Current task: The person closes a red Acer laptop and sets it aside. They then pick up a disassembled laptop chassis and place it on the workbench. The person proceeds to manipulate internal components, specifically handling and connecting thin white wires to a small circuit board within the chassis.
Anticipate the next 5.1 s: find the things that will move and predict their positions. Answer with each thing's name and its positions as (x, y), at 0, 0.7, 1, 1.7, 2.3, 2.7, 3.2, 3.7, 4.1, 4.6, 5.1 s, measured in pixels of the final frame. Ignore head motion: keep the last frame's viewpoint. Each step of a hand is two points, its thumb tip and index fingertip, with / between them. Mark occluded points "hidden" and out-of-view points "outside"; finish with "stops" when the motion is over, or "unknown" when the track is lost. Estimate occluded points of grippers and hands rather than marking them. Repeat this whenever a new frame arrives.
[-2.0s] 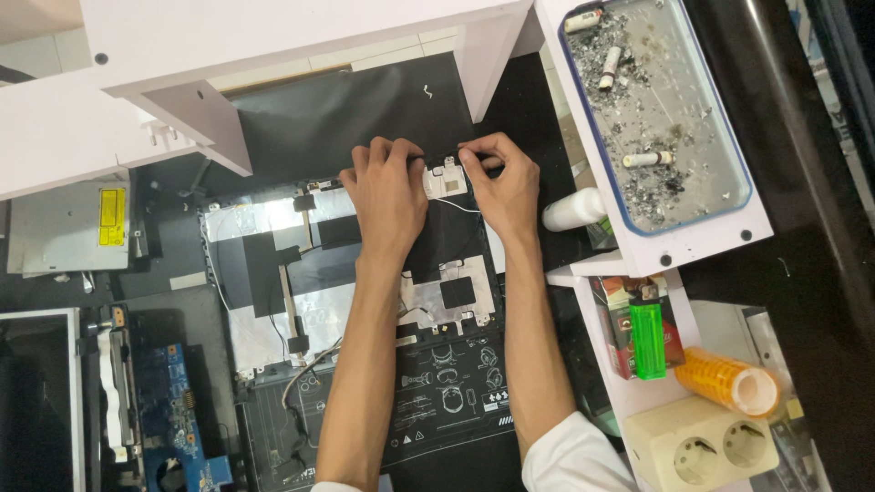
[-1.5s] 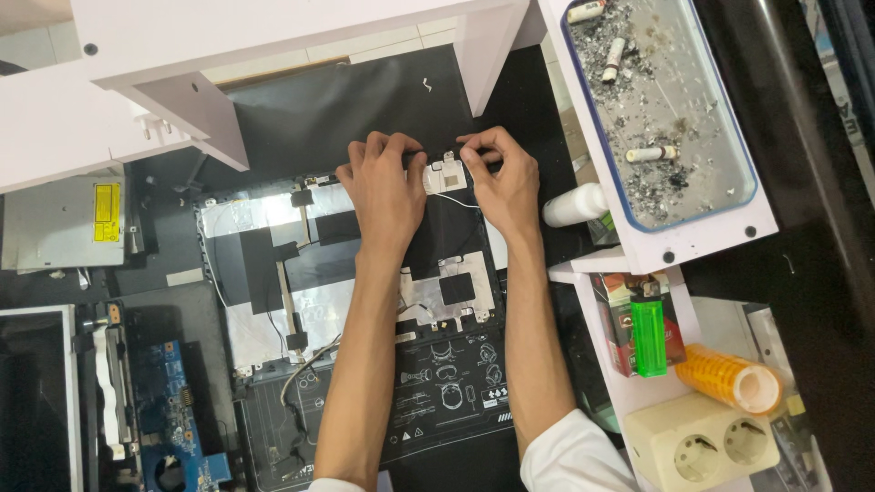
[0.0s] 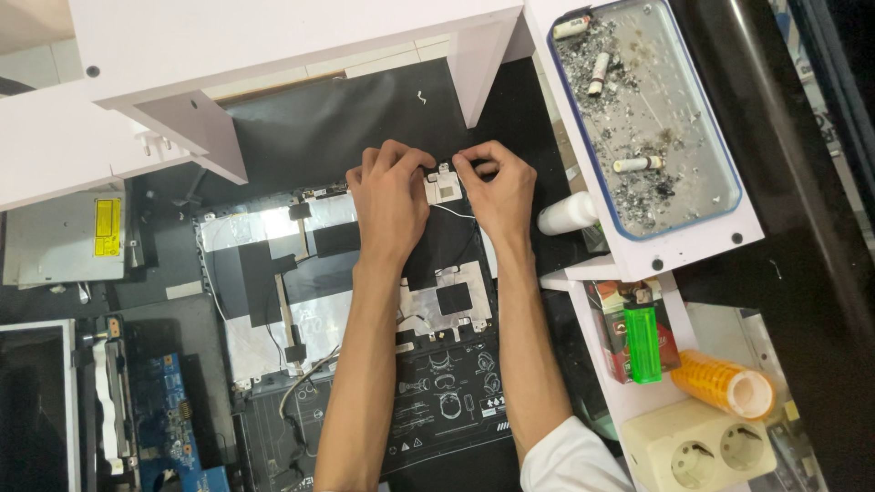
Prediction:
thin black wire: (443, 161) (450, 160) (450, 159) (449, 159) (448, 160) (445, 162) (449, 160) (453, 160) (460, 162) stops
left hand: (418, 173)/(430, 167) (418, 174)/(435, 162) (418, 174)/(435, 162) (427, 179)/(439, 164) (414, 173)/(425, 156) (413, 179)/(426, 170) (417, 186)/(437, 162) (425, 186)/(441, 163) (432, 189)/(449, 160) (436, 193)/(449, 159) (425, 186)/(437, 148)
right hand: (457, 158)/(465, 156) (467, 158)/(470, 153) (468, 160)/(468, 155) (462, 161)/(462, 157) (467, 164)/(471, 150) (466, 162)/(469, 150) (464, 162)/(469, 151) (462, 159)/(468, 152) (475, 166)/(476, 148) (480, 161)/(490, 145) (476, 160)/(484, 146)

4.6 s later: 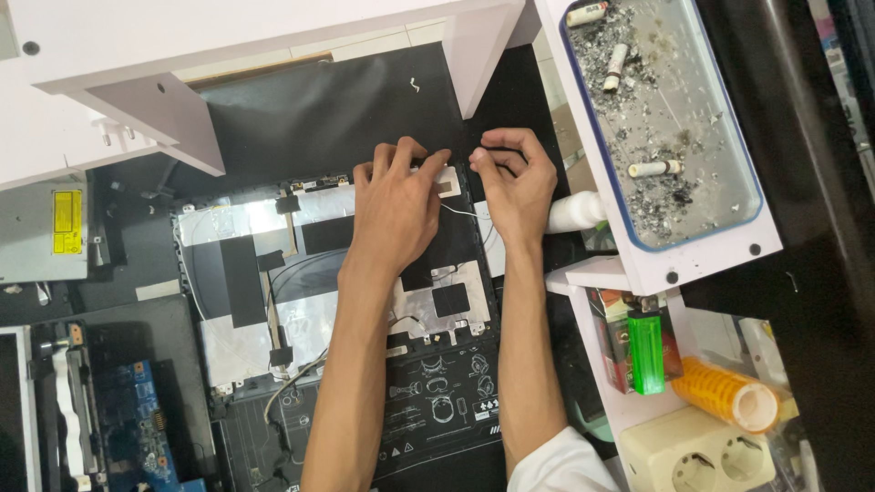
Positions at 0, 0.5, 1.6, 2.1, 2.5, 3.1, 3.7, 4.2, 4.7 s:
thin black wire: (457, 159) (455, 163) (457, 165) (456, 167) (418, 293) (418, 292) (417, 293) (416, 299) (415, 302)
left hand: (428, 190)/(444, 153) (417, 182)/(430, 142) (424, 190)/(449, 152) (423, 196)/(451, 156) (421, 197)/(452, 163) (423, 195)/(439, 147) (425, 195)/(447, 151) (423, 190)/(443, 150) (424, 190)/(440, 145)
right hand: (477, 155)/(487, 138) (472, 155)/(481, 140) (469, 172)/(475, 150) (461, 177)/(467, 156) (463, 185)/(468, 158) (467, 188)/(470, 159) (467, 184)/(477, 153) (462, 197)/(468, 173) (462, 196)/(469, 178)

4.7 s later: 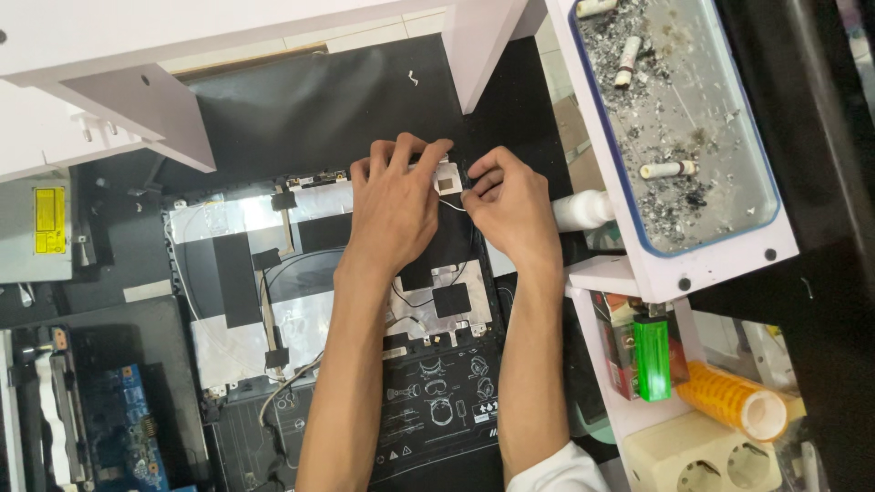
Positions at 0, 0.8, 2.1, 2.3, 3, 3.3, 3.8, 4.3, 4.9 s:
thin white wire: (448, 204) (466, 214) (482, 234) (490, 234) (475, 231) stops
thin black wire: (416, 305) (416, 307) (423, 323) (425, 323) (419, 324) stops
left hand: (426, 190)/(443, 143) (461, 198)/(451, 187) (474, 242)/(461, 234) (474, 233)/(463, 233) (464, 220)/(472, 218) (457, 215)/(468, 199) (446, 213)/(466, 195) (443, 212)/(462, 195) (448, 209)/(458, 206)
right hand: (464, 196)/(472, 177) (482, 164)/(477, 158) (489, 151)/(484, 143) (491, 152)/(486, 144) (478, 174)/(479, 152) (478, 178)/(477, 151) (489, 179)/(477, 152) (477, 171)/(477, 152) (476, 173)/(476, 153)

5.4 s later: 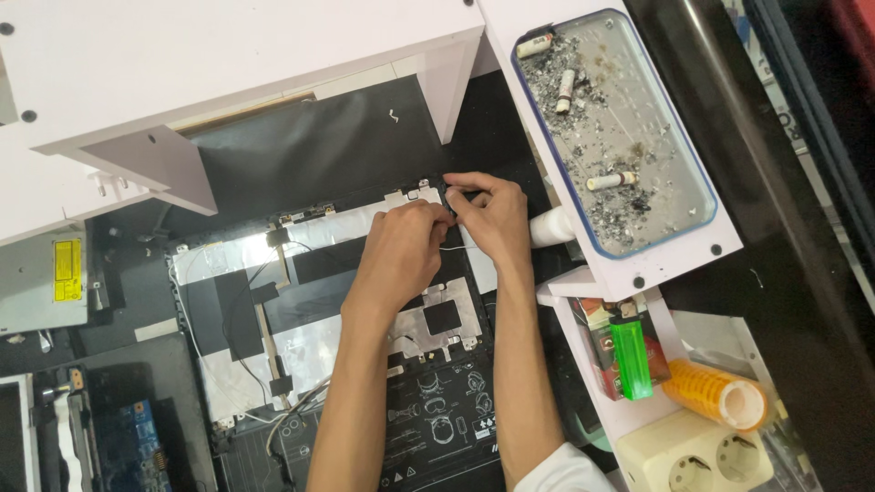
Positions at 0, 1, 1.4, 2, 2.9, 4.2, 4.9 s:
thin white wire: (451, 247) (454, 255) (449, 261) (457, 257) (471, 260) (402, 262) (381, 251)
thin black wire: (402, 338) (406, 354) (405, 369) (404, 337) stops
left hand: (436, 225)/(450, 218) (434, 251)/(447, 240) (429, 248)/(448, 242) (444, 249)/(455, 244) (443, 262)/(452, 267) (378, 269)/(383, 264) (357, 263)/(362, 253)
right hand: (451, 192)/(449, 176) (465, 195)/(454, 173) (474, 245)/(463, 210) (465, 261)/(470, 234) (474, 272)/(470, 233) (487, 263)/(472, 233) (485, 262)/(469, 235)

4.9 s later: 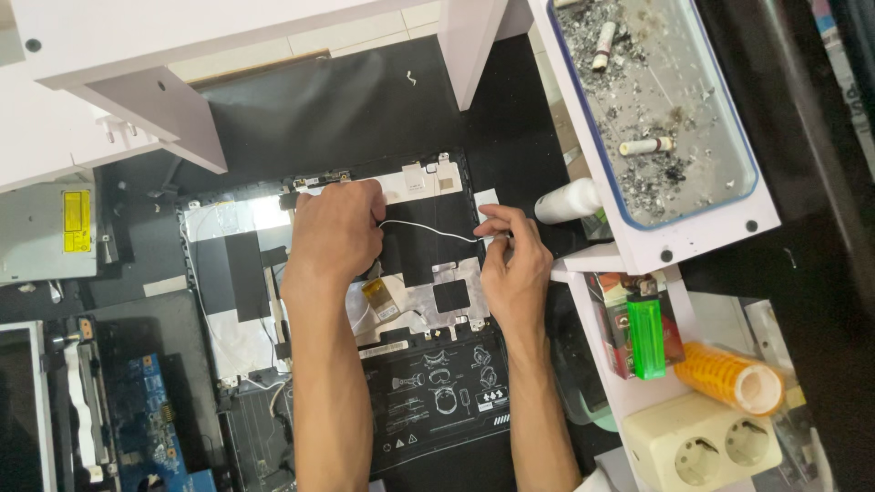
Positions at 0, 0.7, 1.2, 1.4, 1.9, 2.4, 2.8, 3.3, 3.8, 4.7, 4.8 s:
thin white wire: (396, 221) (377, 210) (417, 221) (391, 222) (379, 197) (392, 229) (391, 227) (271, 169) (301, 169) stops
thin black wire: (407, 312) (407, 312) (407, 312) (407, 312) (407, 312) (407, 312) (407, 312) (407, 312) (444, 307) (383, 296) (386, 301)
left hand: (371, 233)/(377, 223) (340, 218)/(344, 204) (390, 224)/(400, 220) (368, 223)/(378, 214) (360, 194)/(362, 182) (388, 235)/(386, 228) (391, 228)/(388, 224) (267, 179)/(235, 149) (445, 267)/(444, 255) (480, 313)/(474, 284) (481, 316)/(472, 289)
right hand: (503, 239)/(489, 209) (494, 241)/(485, 210) (479, 248)/(485, 208) (481, 250)/(485, 207) (479, 252)/(483, 204) (474, 246)/(488, 203) (474, 242)/(490, 204) (471, 252)/(477, 244) (477, 261)/(495, 237) stops

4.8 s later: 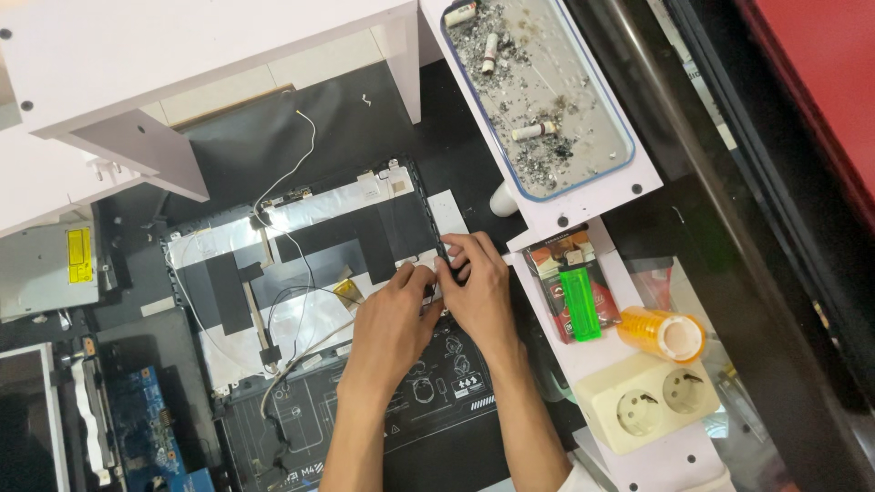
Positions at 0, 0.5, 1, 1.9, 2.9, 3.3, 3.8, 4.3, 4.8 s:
left hand: (440, 304)/(429, 282) (432, 287)/(435, 274) (430, 286)/(439, 262) (432, 280)/(439, 256) (443, 277)/(443, 263) (441, 282)/(442, 270) (442, 295)/(446, 285) (440, 305)/(449, 290) (431, 330)/(454, 300)
right hand: (439, 261)/(443, 236) (443, 259)/(442, 238) (449, 256)/(441, 238) (447, 257)/(442, 248) (458, 273)/(450, 245) (456, 285)/(455, 265) (459, 300)/(454, 269) (464, 314)/(458, 270) (466, 313)/(459, 273)

